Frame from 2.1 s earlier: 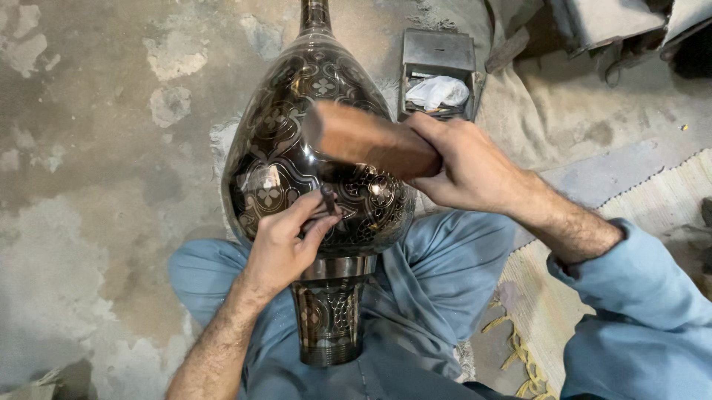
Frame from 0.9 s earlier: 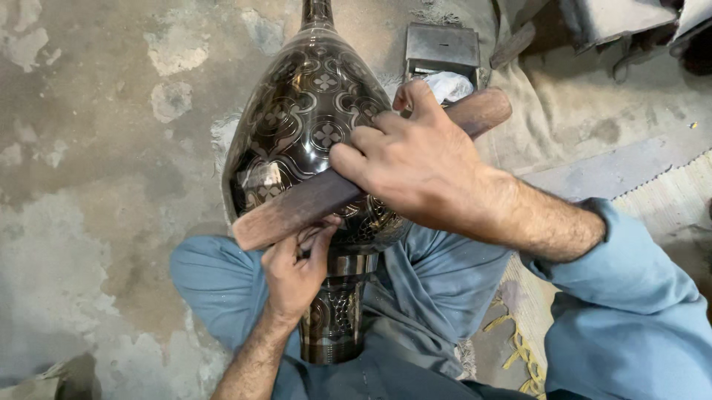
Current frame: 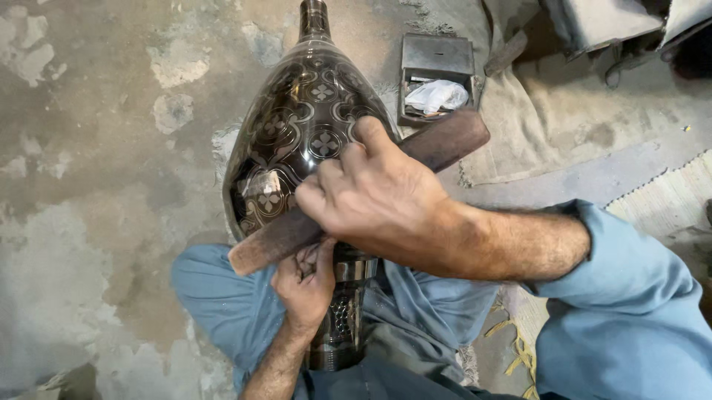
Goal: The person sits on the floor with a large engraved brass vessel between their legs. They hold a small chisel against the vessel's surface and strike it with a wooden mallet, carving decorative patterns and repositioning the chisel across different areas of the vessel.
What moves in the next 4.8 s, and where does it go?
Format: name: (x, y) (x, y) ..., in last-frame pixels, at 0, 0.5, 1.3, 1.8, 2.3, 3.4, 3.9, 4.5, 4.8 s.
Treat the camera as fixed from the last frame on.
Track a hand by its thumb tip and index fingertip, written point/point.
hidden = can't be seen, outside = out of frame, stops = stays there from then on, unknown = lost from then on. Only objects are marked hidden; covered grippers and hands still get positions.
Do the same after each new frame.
wooden mallet stick: (362, 192) (345, 214) (399, 148) (374, 151) (359, 157) (386, 158) (373, 161) (393, 179) (394, 158)
small metal chisel: hidden hidden (301, 210) (309, 221) (317, 214) (328, 210) (332, 209) (338, 210) (341, 210)
left hand: (326, 242)/(314, 250) (331, 250)/(320, 242) (322, 222)/(304, 200) (322, 224)/(310, 215) (326, 223)/(317, 205) (334, 223)/(328, 200) (336, 227)/(329, 206) (338, 232)/(337, 215) (335, 229)/(333, 204)
right hand: (337, 200)/(341, 183) (307, 225)/(329, 209) (405, 162)/(391, 131) (365, 160)/(350, 141) (370, 163)/(347, 137) (401, 166)/(389, 136) (401, 175)/(384, 140) (419, 184)/(401, 151) (420, 181)/(415, 145)

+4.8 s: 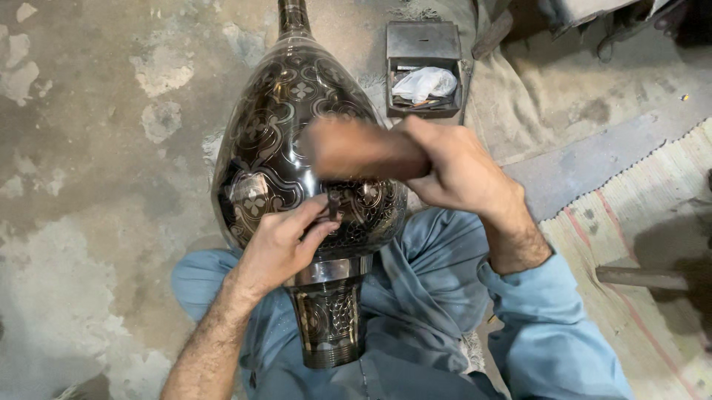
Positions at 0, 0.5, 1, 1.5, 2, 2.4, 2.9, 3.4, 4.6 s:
wooden mallet stick: (380, 152) (385, 175) (396, 175) (442, 203) (362, 211) (420, 218) (457, 208) (481, 208) (428, 229)
small metal chisel: (333, 208) (293, 205) (254, 203) (323, 217) (278, 213) (325, 200) (356, 207) (349, 215) (346, 225)
left hand: (329, 228)/(325, 202) (328, 236)/(327, 217) (282, 213)/(265, 194) (330, 233)/(327, 211) (311, 240)/(309, 219) (318, 219)/(328, 187) (332, 220)/(355, 195) (327, 221)/(359, 204) (317, 223)/(357, 217)
right hand: (408, 173)/(401, 138) (410, 180)/(384, 151) (416, 192)/(413, 164) (418, 229)/(429, 211) (414, 200)/(397, 169) (398, 250)/(413, 225) (418, 229)/(431, 218) (427, 228)/(434, 217) (433, 238)/(441, 216)

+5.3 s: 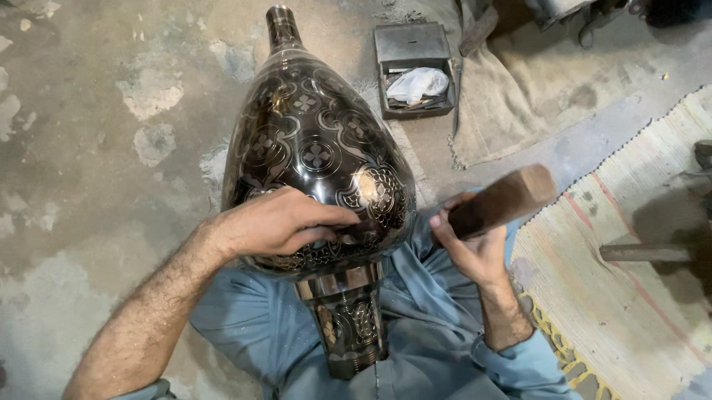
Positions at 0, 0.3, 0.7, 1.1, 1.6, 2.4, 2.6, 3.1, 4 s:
wooden mallet stick: (495, 204) (426, 204) (400, 176) (407, 156) (423, 188) (450, 188) (406, 204) (413, 179) (423, 191)
small metal chisel: (357, 229) (344, 222) (325, 216) (319, 215) (334, 223) (315, 199) (337, 206) (335, 217) (343, 220)
left hand: (329, 239)/(359, 218) (326, 239)/(344, 214) (316, 234)/(317, 205) (315, 236)/(320, 206) (321, 239)/(333, 212) (319, 221)/(324, 190) (331, 230)/(335, 203) (337, 231)/(341, 200) (338, 235)/(347, 206)
right hand: (435, 225)/(443, 208) (434, 216)/(438, 189) (428, 188)/(425, 153) (436, 182)/(421, 150) (440, 198)/(437, 165) (429, 214)/(440, 186) (425, 227)/(431, 204) (437, 191)/(436, 159) (443, 199)/(440, 172)

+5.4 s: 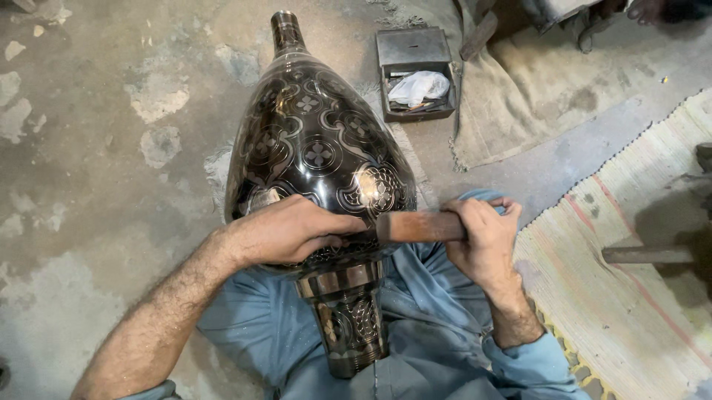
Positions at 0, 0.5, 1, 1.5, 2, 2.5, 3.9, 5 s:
wooden mallet stick: (436, 227) (500, 240) (502, 225) (450, 238) (432, 253) (467, 274) (419, 237) (489, 279)
small metal chisel: (358, 234) (357, 243) (358, 243) (362, 245) (360, 252) (355, 261) (373, 225) (380, 252)
left hand: (336, 244)/(366, 228) (331, 247)/(363, 234) (329, 245)/(366, 230) (323, 240)/(365, 236) (321, 248)/(364, 243) (323, 256)/(365, 252) (352, 239)/(381, 221) (343, 247)/(385, 246)
right hand: (450, 231)/(447, 205) (435, 225)/(451, 213) (433, 223)/(451, 209) (434, 229)/(448, 213) (418, 234)/(434, 223) (425, 230)/(438, 222) (400, 250)/(414, 234) (424, 227)/(446, 221)

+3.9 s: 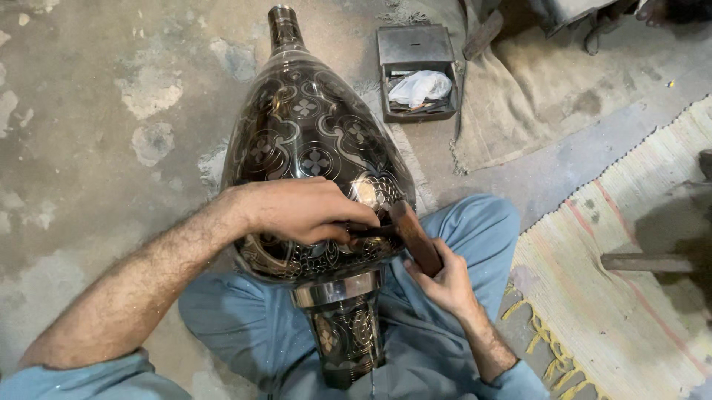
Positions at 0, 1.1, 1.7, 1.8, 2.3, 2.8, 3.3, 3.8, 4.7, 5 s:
wooden mallet stick: (417, 241) (488, 289) (473, 275) (441, 263) (432, 243) (481, 218) (450, 191) (407, 190) (287, 160) (283, 158)
small metal chisel: (372, 231) (377, 259) (373, 256) (372, 253) (368, 246) (360, 231) (342, 222) (336, 216) (293, 215) (288, 217)
left hand: (349, 245)/(379, 226) (340, 253)/(383, 253) (336, 251)/(379, 249) (342, 254)/(379, 247) (326, 238)/(374, 235) (320, 234)/(364, 222) (330, 235)/(350, 210) (327, 232)/(338, 205) (313, 232)/(303, 209) (311, 232)/(299, 215)
right hand: (398, 254)/(412, 237) (423, 234)/(446, 228) (414, 235)/(438, 225) (413, 239)/(439, 223) (420, 240)/(433, 224) (426, 229)/(438, 209) (436, 213)/(444, 197) (432, 205)/(425, 176) (331, 156)/(305, 128) (326, 151)/(297, 120)

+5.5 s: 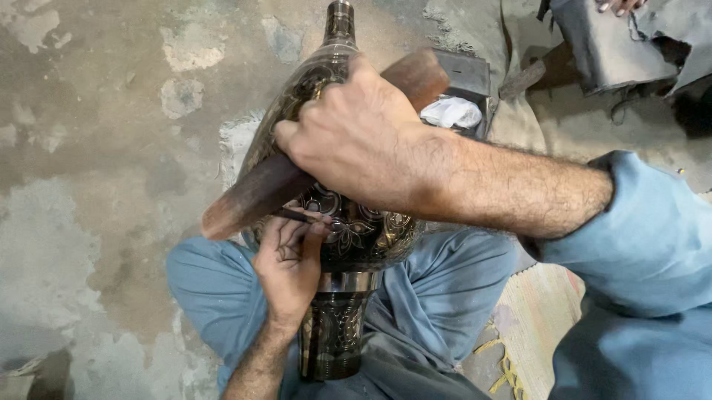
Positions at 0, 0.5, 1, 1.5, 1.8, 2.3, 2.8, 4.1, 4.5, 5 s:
wooden mallet stick: (325, 147) (266, 189) (296, 206) (346, 194) (320, 230) (300, 231) (428, 138) (346, 187) (351, 181) (335, 189)
small metal chisel: (298, 214) (287, 231) (300, 254) hidden hidden hidden (311, 244) hidden hidden hidden
left hand: (318, 226)/(307, 212) (318, 236)/(299, 227) (321, 238)/(303, 230) (325, 232)/(307, 230) (324, 230)/(305, 222) (318, 236)/(299, 221) (336, 242)/(307, 235) (345, 242)/(328, 229) (345, 238)/(330, 220) (345, 236)/(326, 217)
right hand: (315, 150)/(311, 132) (288, 195)/(298, 165) (296, 215)/(287, 183) (285, 221)/(313, 195) (298, 231)/(316, 205) (321, 198)/(320, 174) (433, 144)/(413, 123) (337, 191)/(339, 174) (343, 185)/(344, 167) (367, 184)/(343, 158)

